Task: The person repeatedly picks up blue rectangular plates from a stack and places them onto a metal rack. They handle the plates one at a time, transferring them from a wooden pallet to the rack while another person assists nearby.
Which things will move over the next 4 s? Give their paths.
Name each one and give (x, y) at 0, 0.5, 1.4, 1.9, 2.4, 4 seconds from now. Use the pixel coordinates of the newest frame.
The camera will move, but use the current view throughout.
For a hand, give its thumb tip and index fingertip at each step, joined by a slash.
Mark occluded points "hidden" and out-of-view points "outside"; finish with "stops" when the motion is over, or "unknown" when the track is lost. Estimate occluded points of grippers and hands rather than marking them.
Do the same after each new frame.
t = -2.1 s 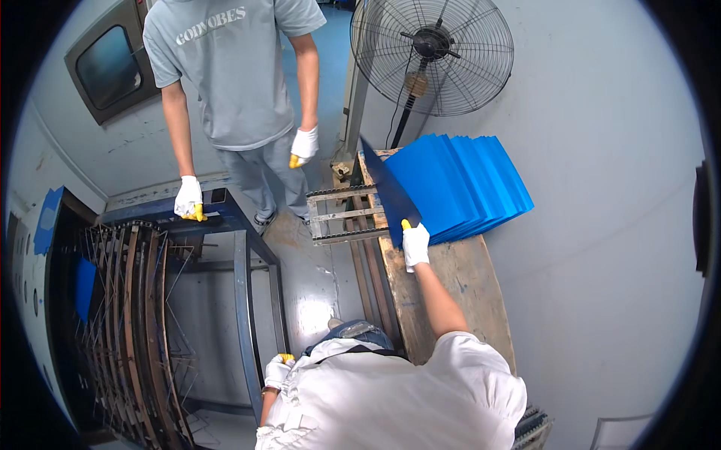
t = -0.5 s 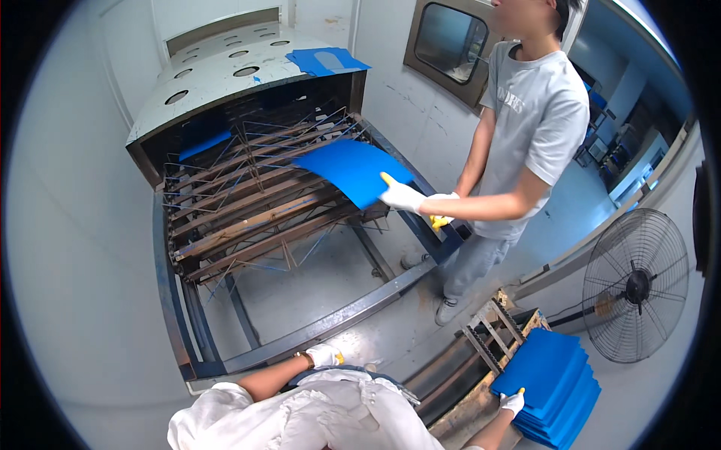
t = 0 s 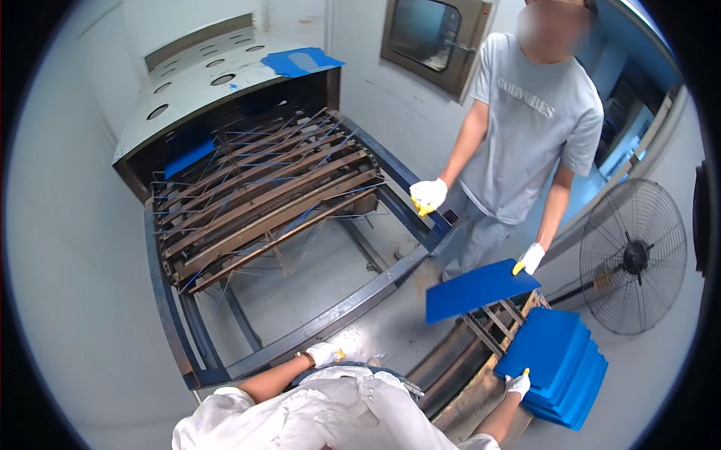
blue rectangular plate: (539, 346) (547, 366) (553, 363) (553, 349) hidden hidden
blue rectangular plate: (189, 159) (189, 159) (189, 159) (189, 159) (189, 159) (193, 181)
left hand: (339, 358)/(338, 357) (341, 357)/(341, 357) (345, 358)/(344, 358) (331, 360)/(331, 359) (326, 359)/(323, 356) (250, 324)/(255, 321)
right hand: (507, 377)/(525, 372) (518, 367)/(518, 365) (517, 366)/(510, 368) (513, 371)/(510, 371) (450, 352)/(445, 351) (203, 185)/(204, 196)

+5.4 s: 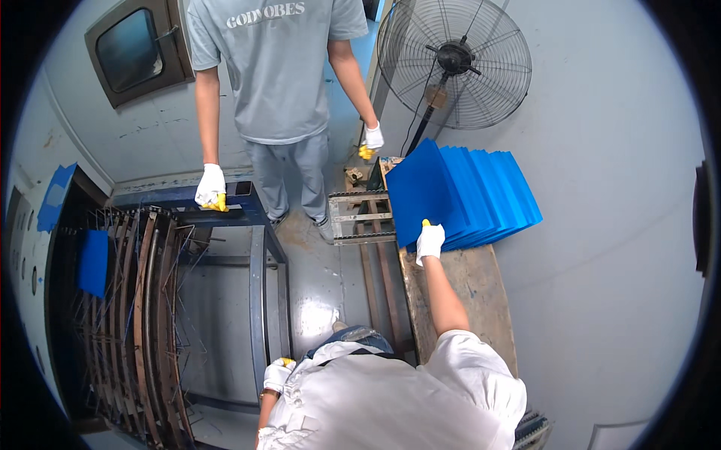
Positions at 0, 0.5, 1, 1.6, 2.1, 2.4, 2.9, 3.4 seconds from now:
blue rectangular plate: (426, 193) (418, 195) (419, 196) (422, 198) (421, 197) (425, 199) (451, 198) (429, 193)
right hand: (427, 221)/(426, 225) (419, 228)/(419, 235) (422, 230)/(424, 231) (423, 242)/(435, 231) (421, 243)/(435, 229) (422, 244)/(433, 226) (422, 231)/(424, 233) (420, 229)/(422, 233)

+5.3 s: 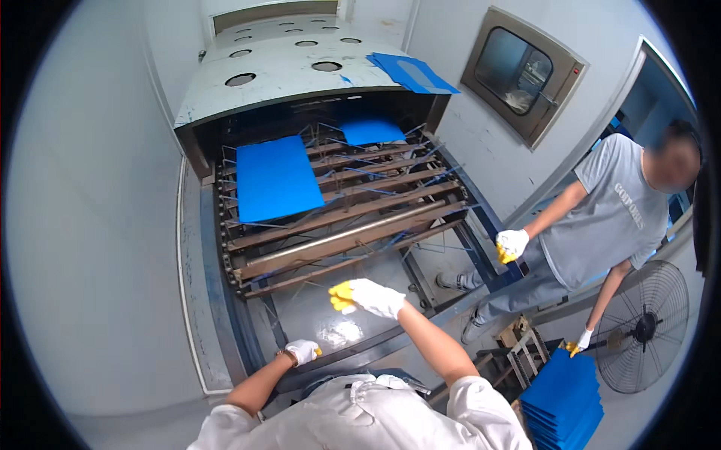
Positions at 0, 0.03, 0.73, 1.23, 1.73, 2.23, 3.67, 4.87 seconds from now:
blue rectangular plate: (277, 178) (277, 178) (281, 193) (464, 285) (564, 343) (569, 374) (556, 374) (564, 402)
left hand: (318, 359)/(319, 358) (313, 358)/(315, 357) (327, 344)/(329, 342) (350, 343)/(352, 343) (390, 364)/(393, 366) (389, 362)/(391, 363) (388, 373)/(388, 373) (388, 374)/(387, 374)
right hand: (348, 295)/(340, 296) (335, 286)/(326, 287) (287, 226)/(293, 226) (507, 317)/(511, 302) (531, 380)/(527, 384) (548, 390)/(543, 394) (518, 395)/(531, 391) (518, 392)/(523, 389)

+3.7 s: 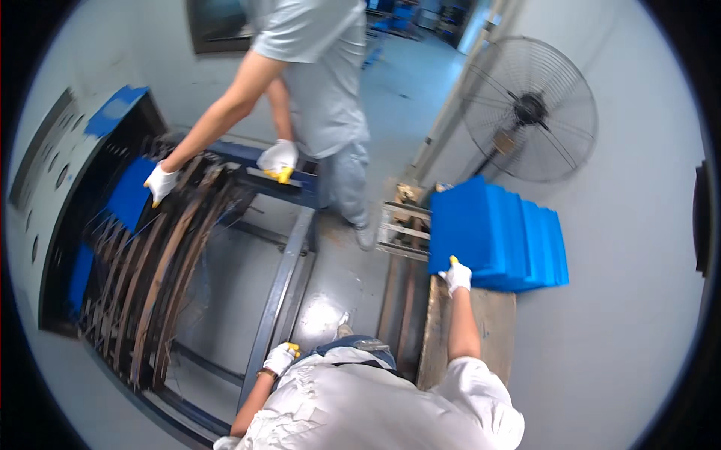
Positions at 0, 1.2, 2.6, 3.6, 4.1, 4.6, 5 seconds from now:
blue rectangular plate: (461, 228) (500, 245) hidden hidden hidden hidden hidden
blue rectangular plate: (81, 276) (81, 276) (81, 276) (81, 276) (86, 298) (159, 321) (274, 266)
left hand: (293, 350)/(296, 350) (294, 351)/(296, 351) (291, 357)/(290, 355) (229, 373)/(230, 370) (221, 371)/(224, 366) (196, 332)/(188, 322) (245, 284)/(252, 277)
right hand: (441, 272)/(453, 259) (442, 268)/(445, 261) (445, 278)/(453, 273) (150, 330)/(148, 332) (112, 319)/(111, 305) (230, 302)/(216, 291) (348, 291)/(338, 274)

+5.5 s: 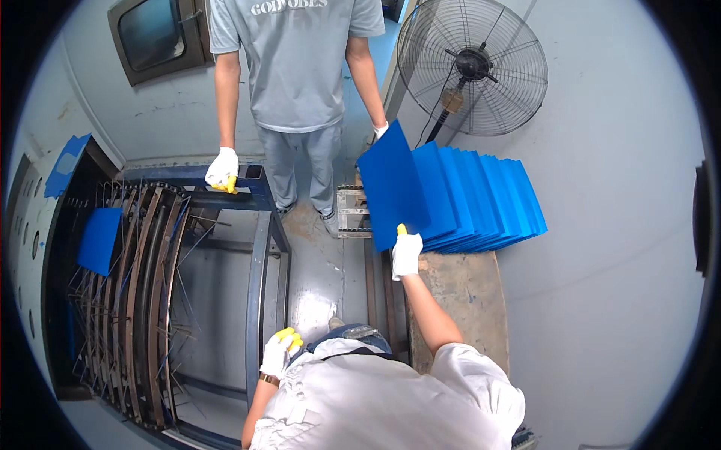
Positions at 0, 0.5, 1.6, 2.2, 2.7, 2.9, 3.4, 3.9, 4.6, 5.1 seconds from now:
blue rectangular plate: (394, 186) (404, 191) (406, 195) (409, 194) (410, 195) (430, 191) (428, 192) (418, 191) hidden hidden
left hand: (290, 339)/(292, 332) (293, 338)/(293, 330) (284, 339)/(289, 336) (288, 342)/(293, 336) (285, 345)/(289, 342) (287, 339)/(291, 337) (287, 342)/(291, 339) (291, 347)/(294, 344) (242, 378)/(246, 374) (205, 393)/(210, 389)
right hand: (403, 230)/(403, 229) (410, 224)/(418, 220) (406, 244)/(413, 233) (418, 223)/(414, 226) (405, 241)/(411, 230) (416, 233)/(418, 235) (406, 235)/(411, 237) (409, 229)/(405, 236) (396, 244)/(395, 245) (154, 375)/(155, 377)

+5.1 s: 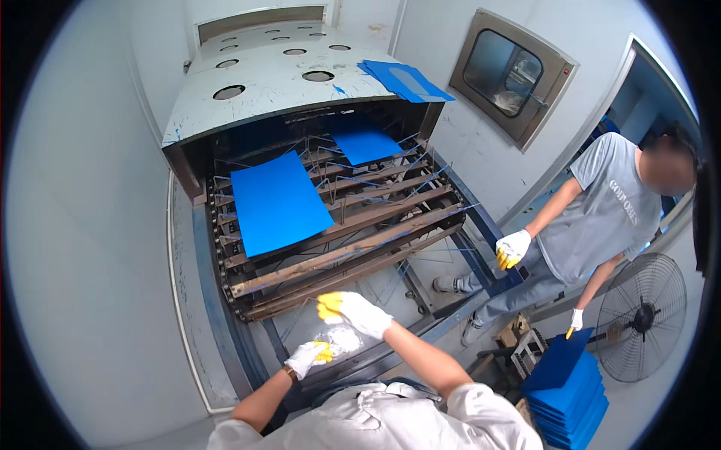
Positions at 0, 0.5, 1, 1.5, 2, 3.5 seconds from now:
blue rectangular plate: (279, 202) (285, 210) (488, 306) (552, 341) (568, 357) (563, 363)
left hand: (324, 346)/(328, 347) (326, 342)/(331, 340) (339, 358)/(342, 357) (399, 370)/(401, 371) (407, 373)/(408, 374) (400, 376)/(401, 376)
right hand: (335, 303)/(325, 302) (294, 251)/(297, 248) (514, 334)/(514, 319) (530, 379)/(526, 380) (543, 381)/(546, 379) (532, 386)/(528, 387)

